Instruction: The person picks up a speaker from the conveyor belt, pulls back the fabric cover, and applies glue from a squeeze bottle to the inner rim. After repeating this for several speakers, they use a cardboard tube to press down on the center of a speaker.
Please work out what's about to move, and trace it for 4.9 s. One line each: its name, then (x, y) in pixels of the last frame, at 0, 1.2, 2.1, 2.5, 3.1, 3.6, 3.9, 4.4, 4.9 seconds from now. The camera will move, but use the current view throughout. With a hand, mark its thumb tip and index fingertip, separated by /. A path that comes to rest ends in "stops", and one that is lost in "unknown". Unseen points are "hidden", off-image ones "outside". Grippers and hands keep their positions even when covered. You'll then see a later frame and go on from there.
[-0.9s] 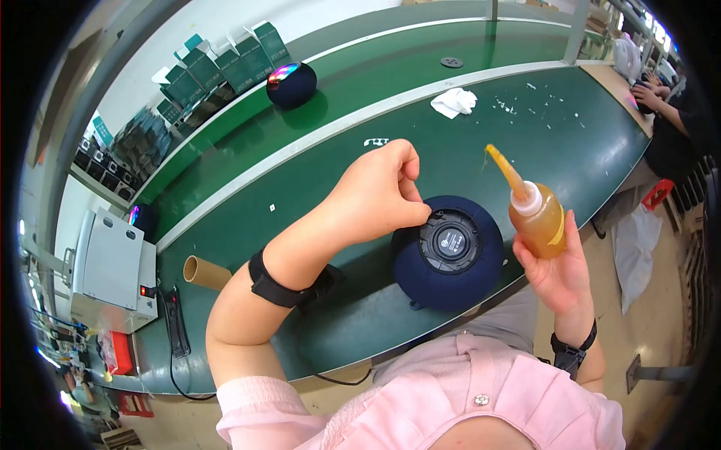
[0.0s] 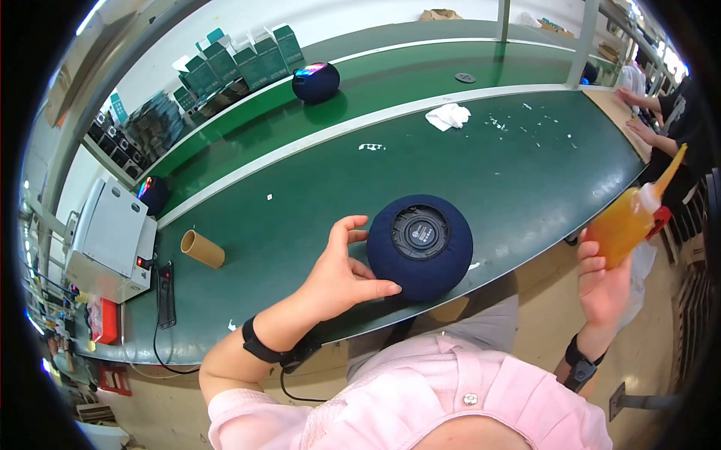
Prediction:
amber glue squeeze bottle: (623, 223) (598, 217) (590, 215) (588, 227) (563, 247) (561, 245) (556, 248) (558, 237) (536, 222)
navy fabric-covered round speaker: (420, 247) (624, 117) stops
navy fabric-covered round speaker: (315, 82) (315, 82) (360, 67) (371, 87) (427, 230) (423, 225) (423, 225) (429, 239) (425, 235)
left hand: (392, 283)/(365, 225) (325, 77)/(318, 88) (357, 53)/(348, 73) (375, 82)/(350, 64) (419, 272)/(443, 253) (343, 150)/(339, 144) (418, 189)/(423, 178) (397, 197)/(400, 183) (395, 202)/(380, 177)
right hand: (626, 234)/(592, 229) (607, 225)/(580, 212) (603, 220)/(576, 209) (603, 231)/(575, 224) (584, 245)/(547, 243) (585, 245)/(542, 237) (582, 244)/(546, 233) (586, 244)/(558, 226) (578, 231)/(564, 206)

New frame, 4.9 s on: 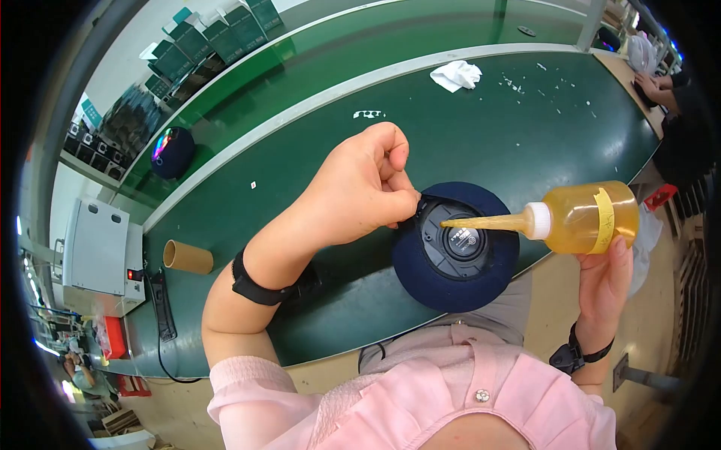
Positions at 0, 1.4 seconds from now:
amber glue squeeze bottle: (577, 218) (577, 245)
right hand: (625, 238)/(606, 201) (613, 282)/(615, 225)

